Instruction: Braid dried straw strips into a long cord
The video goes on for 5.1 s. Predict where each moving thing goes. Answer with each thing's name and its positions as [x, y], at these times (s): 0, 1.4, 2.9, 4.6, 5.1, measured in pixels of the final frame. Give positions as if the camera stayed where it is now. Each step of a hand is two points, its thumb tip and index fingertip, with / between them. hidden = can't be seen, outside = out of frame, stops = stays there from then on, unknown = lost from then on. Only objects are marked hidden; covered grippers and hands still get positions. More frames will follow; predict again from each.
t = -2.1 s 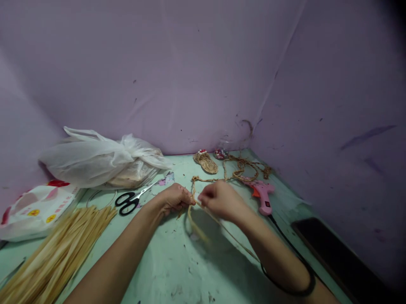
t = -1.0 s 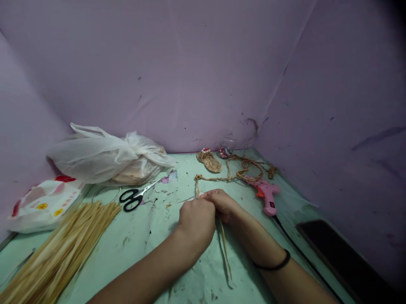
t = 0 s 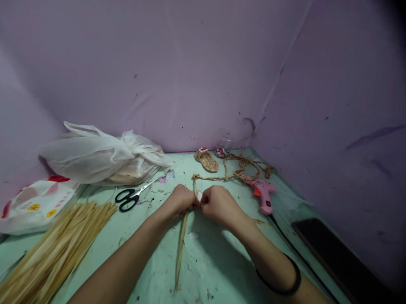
left hand: [196, 204]/[194, 204] [186, 208]/[187, 211] [191, 209]/[191, 211] [197, 214]/[198, 214] [192, 209]/[194, 212]
right hand: [202, 207]/[202, 209] [193, 204]/[194, 207] [201, 205]/[199, 210] [196, 208]/[196, 209] [198, 210]/[196, 210]

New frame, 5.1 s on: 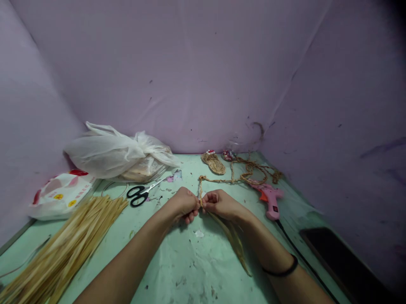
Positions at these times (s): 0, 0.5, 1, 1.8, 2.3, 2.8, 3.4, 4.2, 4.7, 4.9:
long dried straw strip: hidden hidden hidden hidden hidden hidden [129, 228] [175, 224] [169, 236] [167, 248]
left hand: [199, 208]/[201, 211] [198, 210]/[196, 210] [198, 208]/[195, 206] [189, 208]/[188, 212] unknown
right hand: [204, 210]/[203, 210] [208, 209]/[204, 209] [204, 222]/[200, 220] [199, 208]/[201, 211] [197, 208]/[202, 212] [198, 208]/[201, 212] [198, 208]/[202, 213] [200, 209]/[202, 212] stops

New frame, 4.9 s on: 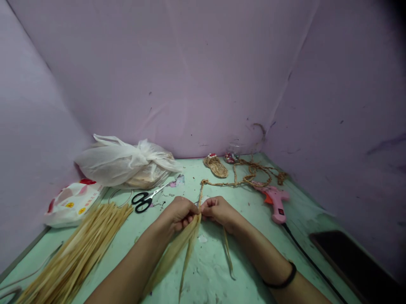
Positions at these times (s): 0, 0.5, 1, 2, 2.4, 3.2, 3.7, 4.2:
long dried straw strip: [170, 253] [204, 255] [219, 260] [227, 259] [233, 247] [227, 266] [221, 269] [227, 271]
left hand: [197, 214]/[196, 215] [205, 209]/[198, 211] [208, 214]/[200, 217] [198, 214]/[192, 214] [199, 215]/[197, 216] [197, 219]/[197, 222] [192, 219]/[192, 225] [206, 234]/[207, 235]
right hand: [203, 214]/[201, 215] [205, 212]/[204, 212] [205, 212]/[207, 213] [200, 221]/[201, 225] [208, 207]/[208, 213] [199, 215]/[201, 223] [200, 214]/[200, 220] [201, 214]/[202, 216]

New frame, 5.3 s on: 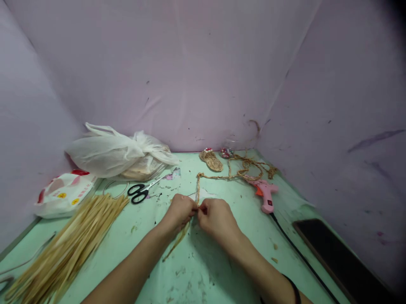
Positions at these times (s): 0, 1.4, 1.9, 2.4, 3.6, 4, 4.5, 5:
long dried straw strip: hidden [179, 268] outside [182, 266] [180, 263] [179, 264] outside [232, 268]
left hand: [196, 210]/[191, 209] [194, 212]/[190, 216] [212, 236]/[213, 235] [197, 211]/[199, 214] [197, 210]/[193, 211] [194, 215]/[191, 220] [206, 232]/[203, 236] [200, 209]/[200, 216]
right hand: [203, 211]/[200, 215] [198, 210]/[201, 212] [199, 212]/[202, 212] [196, 208]/[199, 211] [203, 198]/[201, 201] [200, 212]/[200, 214] stops

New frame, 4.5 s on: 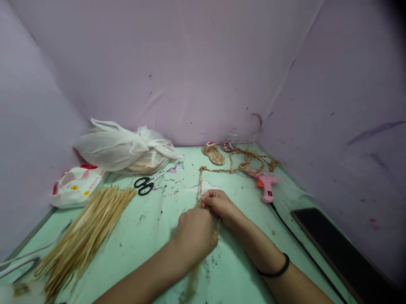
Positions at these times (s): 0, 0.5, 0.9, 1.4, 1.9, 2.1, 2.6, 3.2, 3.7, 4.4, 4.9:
long dried straw strip: [193, 279] [233, 250] [230, 252] [230, 255] [223, 243] [225, 244] [229, 253] [240, 247] [249, 261] [195, 249] [192, 247]
left hand: [209, 219]/[206, 223] [203, 199]/[203, 205] [201, 202]/[201, 205] [199, 206]/[198, 206] [199, 202]/[198, 203] [199, 202]/[199, 204] [197, 208]/[194, 214] [199, 196]/[200, 204] [196, 208]/[196, 212] [199, 207]/[196, 207] [196, 210]/[193, 214]
right hand: [203, 202]/[203, 204] [202, 201]/[204, 204] [203, 201]/[203, 202] [207, 208]/[205, 210] [206, 199]/[203, 202] [203, 200]/[200, 202] [202, 205]/[199, 208] [201, 203]/[204, 207] [208, 208]/[205, 211] [205, 206]/[208, 212] [204, 208]/[202, 210]

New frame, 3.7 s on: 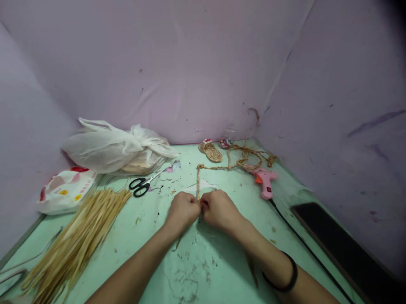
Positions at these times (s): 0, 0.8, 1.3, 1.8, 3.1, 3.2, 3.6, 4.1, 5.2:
long dried straw strip: [250, 262] [194, 252] [191, 250] [189, 279] [188, 261] [187, 261] [184, 259] [174, 273] [236, 260]
left hand: [194, 209]/[194, 213] [197, 207]/[194, 208] [194, 211]/[191, 216] [209, 221]/[207, 225] [195, 212]/[195, 212] [197, 211]/[195, 211] [197, 210]/[196, 211] [199, 223]/[197, 228] [199, 215]/[196, 215]
right hand: [206, 208]/[204, 211] [204, 206]/[206, 213] [202, 209]/[201, 210] [202, 209]/[202, 208] [201, 219]/[199, 224] [202, 216]/[205, 221] [200, 209]/[199, 209] [201, 209]/[203, 210] [209, 215]/[206, 218]

